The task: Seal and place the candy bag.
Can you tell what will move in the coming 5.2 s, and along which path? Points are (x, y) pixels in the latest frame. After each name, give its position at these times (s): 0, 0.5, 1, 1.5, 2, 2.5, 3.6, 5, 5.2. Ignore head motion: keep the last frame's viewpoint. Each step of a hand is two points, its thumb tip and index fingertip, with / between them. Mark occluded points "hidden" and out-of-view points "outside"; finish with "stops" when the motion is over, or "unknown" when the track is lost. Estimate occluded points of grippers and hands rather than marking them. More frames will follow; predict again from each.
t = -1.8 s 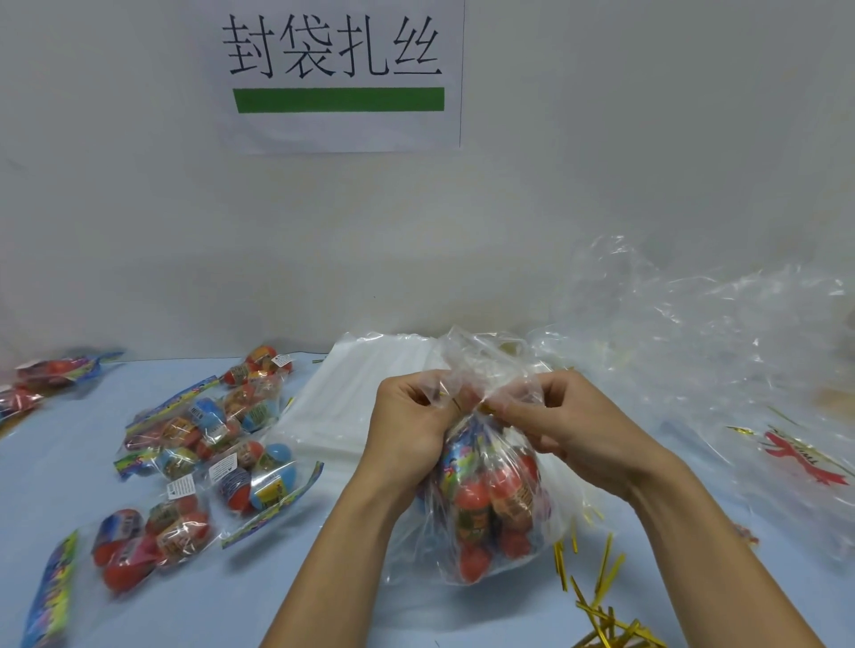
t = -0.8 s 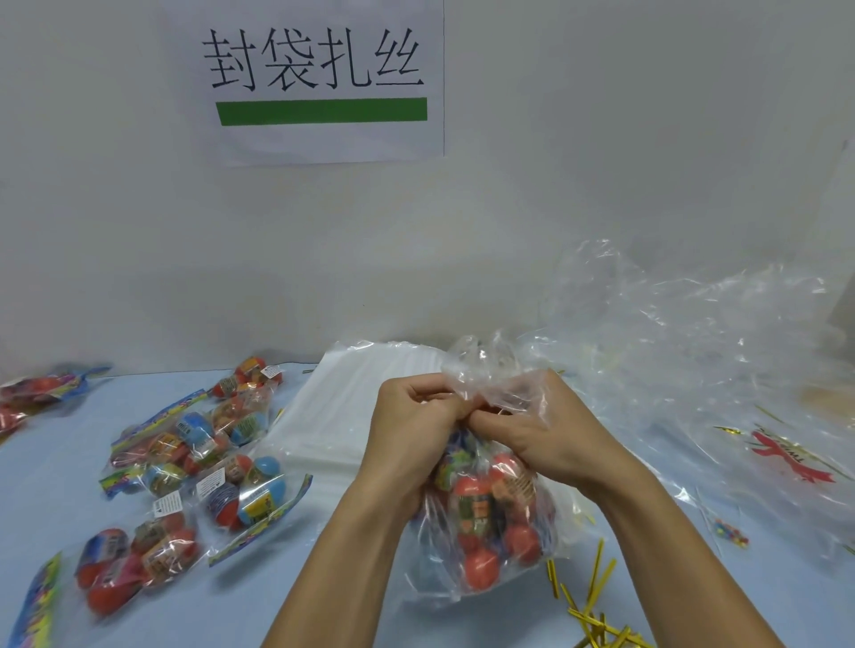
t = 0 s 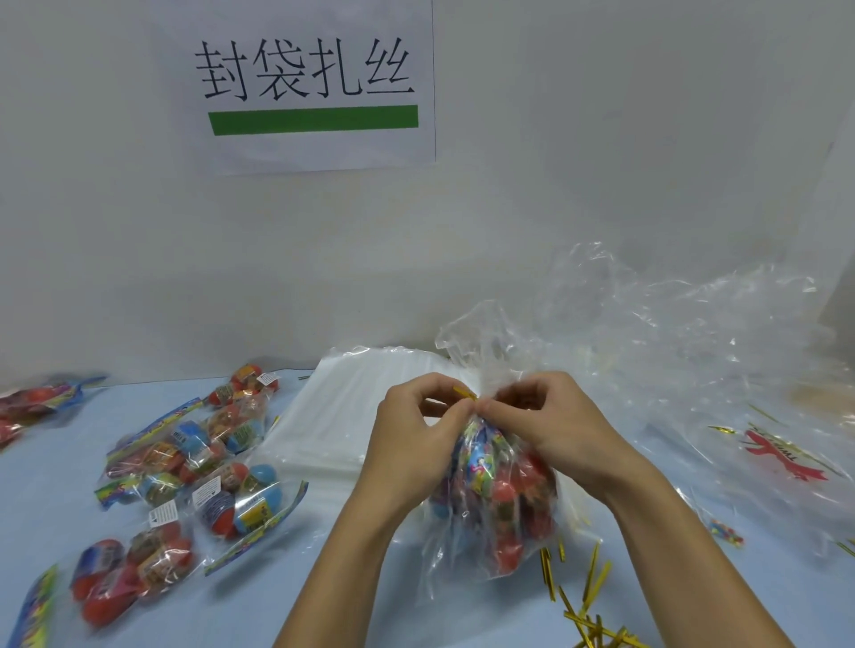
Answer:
left hand: (470, 397)/(476, 404) (445, 393)/(463, 401) (447, 398)/(467, 404) (454, 393)/(468, 405) (473, 398)/(481, 392) (476, 407)/(473, 395) (469, 402)/(468, 387) (465, 397)/(476, 396) (467, 400)/(478, 399)
right hand: (474, 402)/(478, 418) (472, 402)/(470, 414) (476, 399)/(472, 417) (478, 390)/(467, 408) (481, 395)/(469, 408) (474, 394)/(471, 419) (470, 398)/(461, 410) (474, 389)/(473, 414) (477, 388)/(476, 415)

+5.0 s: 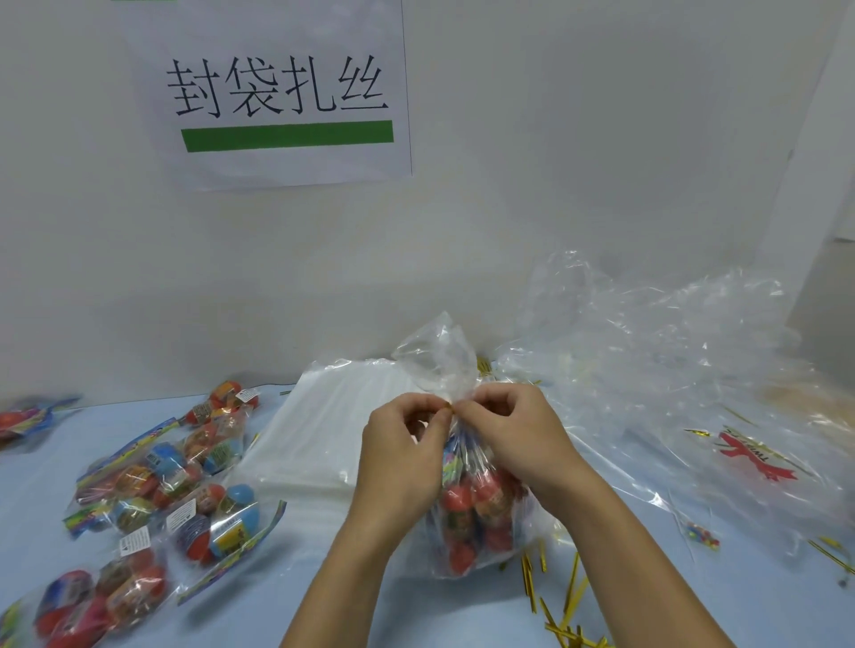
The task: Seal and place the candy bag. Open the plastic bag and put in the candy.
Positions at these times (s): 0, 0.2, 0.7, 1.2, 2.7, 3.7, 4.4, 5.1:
clear plastic bag: hidden hidden hidden hidden (506, 472) (525, 461) (624, 374) (429, 441)
left hand: (443, 409)/(454, 408) (446, 412)/(456, 411) (439, 399)/(444, 414) (468, 405)/(450, 409) (428, 430)/(435, 408) (524, 484)/(513, 422) (508, 429)/(520, 428) (324, 372)/(334, 382)
right hand: (452, 402)/(451, 427) (455, 400)/(454, 427) (457, 396)/(452, 413) (465, 393)/(464, 406) (550, 412)/(545, 406) (543, 388)/(538, 395) (692, 326)/(689, 307) (514, 386)/(535, 381)

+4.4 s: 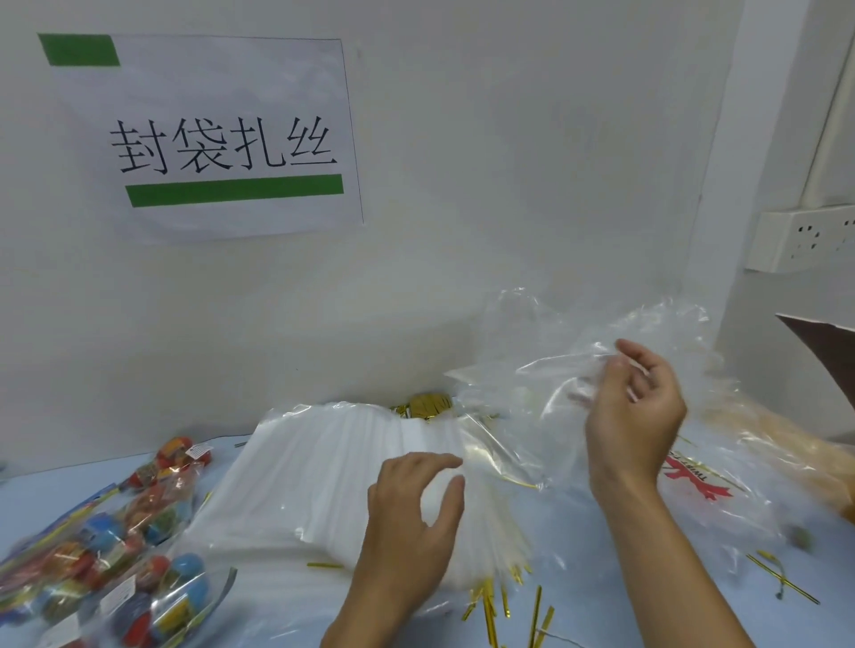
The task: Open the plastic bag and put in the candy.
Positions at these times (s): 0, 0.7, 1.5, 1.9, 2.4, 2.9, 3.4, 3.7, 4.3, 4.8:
clear plastic bag: (568, 408) (386, 489) (379, 460) (419, 394) (391, 437) (400, 445) (401, 438) (375, 451) (400, 430) (403, 423)
left hand: (462, 470)/(474, 468) (276, 426)/(286, 436) (329, 424)/(333, 411) (398, 432)/(421, 414) (349, 441)/(326, 417) (365, 450)/(362, 435) (375, 439)/(369, 458) (339, 442)/(316, 452) (389, 457)/(359, 432) (391, 435)/(353, 443)
right hand: (623, 360)/(619, 342) (468, 426)/(488, 419) (449, 380)/(424, 398) (449, 399)/(448, 385) (412, 446)/(406, 430) (432, 458)/(423, 439) (447, 431)/(435, 416) (427, 466)/(426, 409) (392, 464)/(396, 462) (403, 451)/(405, 444)

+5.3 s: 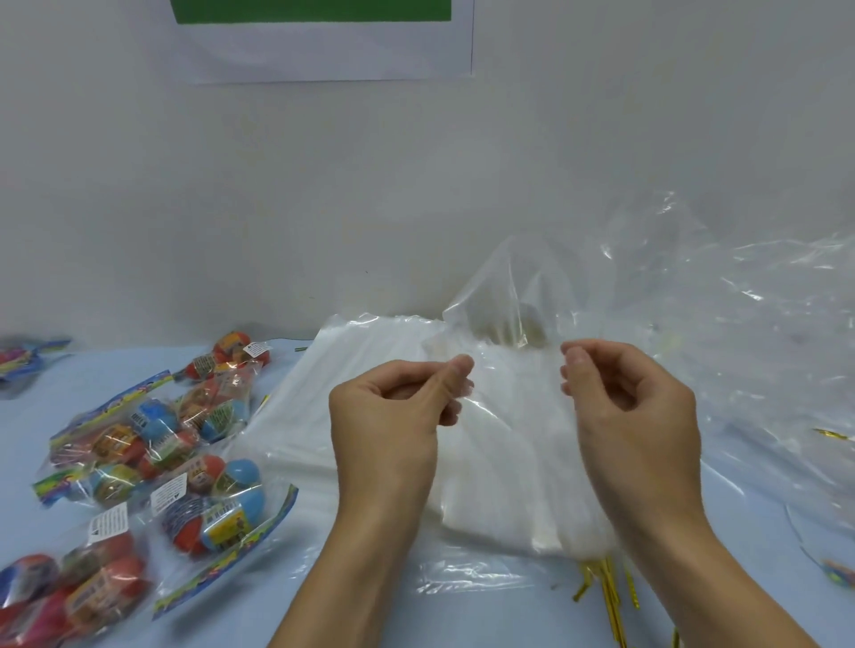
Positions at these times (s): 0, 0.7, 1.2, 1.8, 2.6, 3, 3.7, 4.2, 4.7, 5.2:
clear plastic bag: (514, 347) (455, 390) (483, 407) (491, 397) (511, 388) (501, 381) (494, 402) (484, 402) (521, 419) (561, 396)
candy egg pack with colorful header: (214, 505) (214, 505) (214, 505) (214, 505) (214, 505) (214, 505) (214, 505) (214, 505) (214, 505) (242, 525)
left hand: (466, 356)/(466, 375) (341, 342)/(347, 307) (292, 347)/(300, 338) (517, 413)/(521, 401) (524, 390)/(505, 338) (448, 367)/(456, 332) (438, 401)/(448, 390) (410, 402)/(442, 367) (405, 369)/(400, 333) (320, 489)/(277, 414)
right hand: (574, 346)/(563, 351) (570, 358)/(538, 353) (674, 343)/(681, 333) (506, 374)/(533, 414) (512, 394)/(543, 357) (556, 377)/(567, 330) (522, 406)/(542, 396) (505, 415)/(518, 340) (619, 364)/(626, 399) (537, 397)/(622, 324)

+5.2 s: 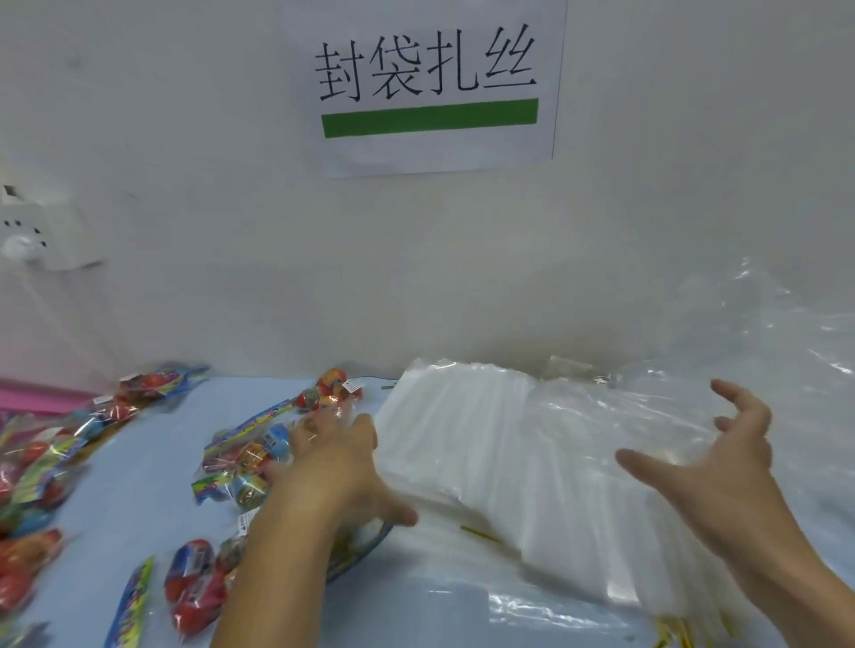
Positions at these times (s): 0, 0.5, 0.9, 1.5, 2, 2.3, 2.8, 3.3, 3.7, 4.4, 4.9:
candy egg pack with colorful header: (350, 537) (448, 440) (593, 452) (576, 458) (587, 478) (595, 439) (569, 459) (550, 449) (677, 394) (604, 418) (601, 430)
candy egg pack with blue header: (247, 468) (247, 468) (247, 468) (393, 349) (572, 405) (505, 360) (603, 435) (563, 439) (711, 382) (641, 408) (629, 431)
left hand: (415, 514)/(378, 444) (490, 400)/(435, 393) (355, 396)/(319, 364) (397, 343)/(388, 329) (604, 431)/(548, 375) (527, 418)/(477, 337) (560, 442)/(550, 363) (543, 382)/(532, 374) (529, 403)/(509, 352) (610, 395)/(591, 382) (596, 394)/(596, 385)
right hand: (614, 450)/(699, 387) (521, 436)/(498, 405) (592, 425)/(569, 426) (588, 420)/(558, 414) (608, 406)/(556, 392) (629, 402)/(582, 398) (572, 417)/(550, 403) (528, 415)/(508, 410) (672, 385)/(641, 360) (604, 393)/(583, 389) (581, 426)/(571, 400)

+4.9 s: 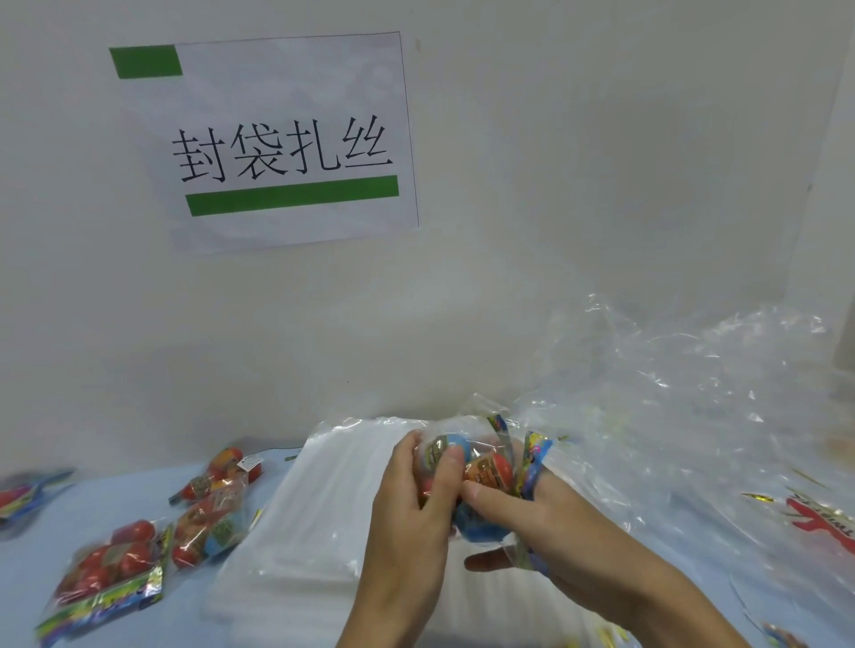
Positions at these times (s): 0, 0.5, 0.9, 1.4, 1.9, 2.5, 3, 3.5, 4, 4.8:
clear plastic bag: (535, 487) (535, 487) (535, 487) (502, 484) (469, 512) (455, 468) (487, 428) (474, 427) (480, 440) (502, 445)
candy egg pack with colorful header: (465, 481) (463, 482) (602, 431) (541, 512) (567, 436) (492, 496) (522, 441) (486, 448) (476, 469) (490, 463)
candy egg pack with blue header: (481, 481) (473, 476) (620, 419) (557, 492) (584, 423) (505, 480) (544, 445) (511, 445) (491, 462) (510, 449)
left hand: (456, 447)/(464, 435) (449, 446)/(451, 433) (463, 522)/(472, 490) (441, 495)/(463, 459) (392, 464)/(390, 465) (415, 454)/(420, 454) (515, 505)/(498, 500) (482, 496)/(469, 468) (466, 451)/(443, 397) (439, 438)/(417, 430)
right hand: (451, 479)/(445, 452) (456, 466)/(459, 453) (601, 399)/(599, 408) (529, 477)/(543, 474) (572, 410)/(571, 411) (489, 460)/(502, 495) (542, 422)/(524, 438) (508, 428)/(487, 421) (460, 465)/(475, 447) (476, 459)/(497, 447)

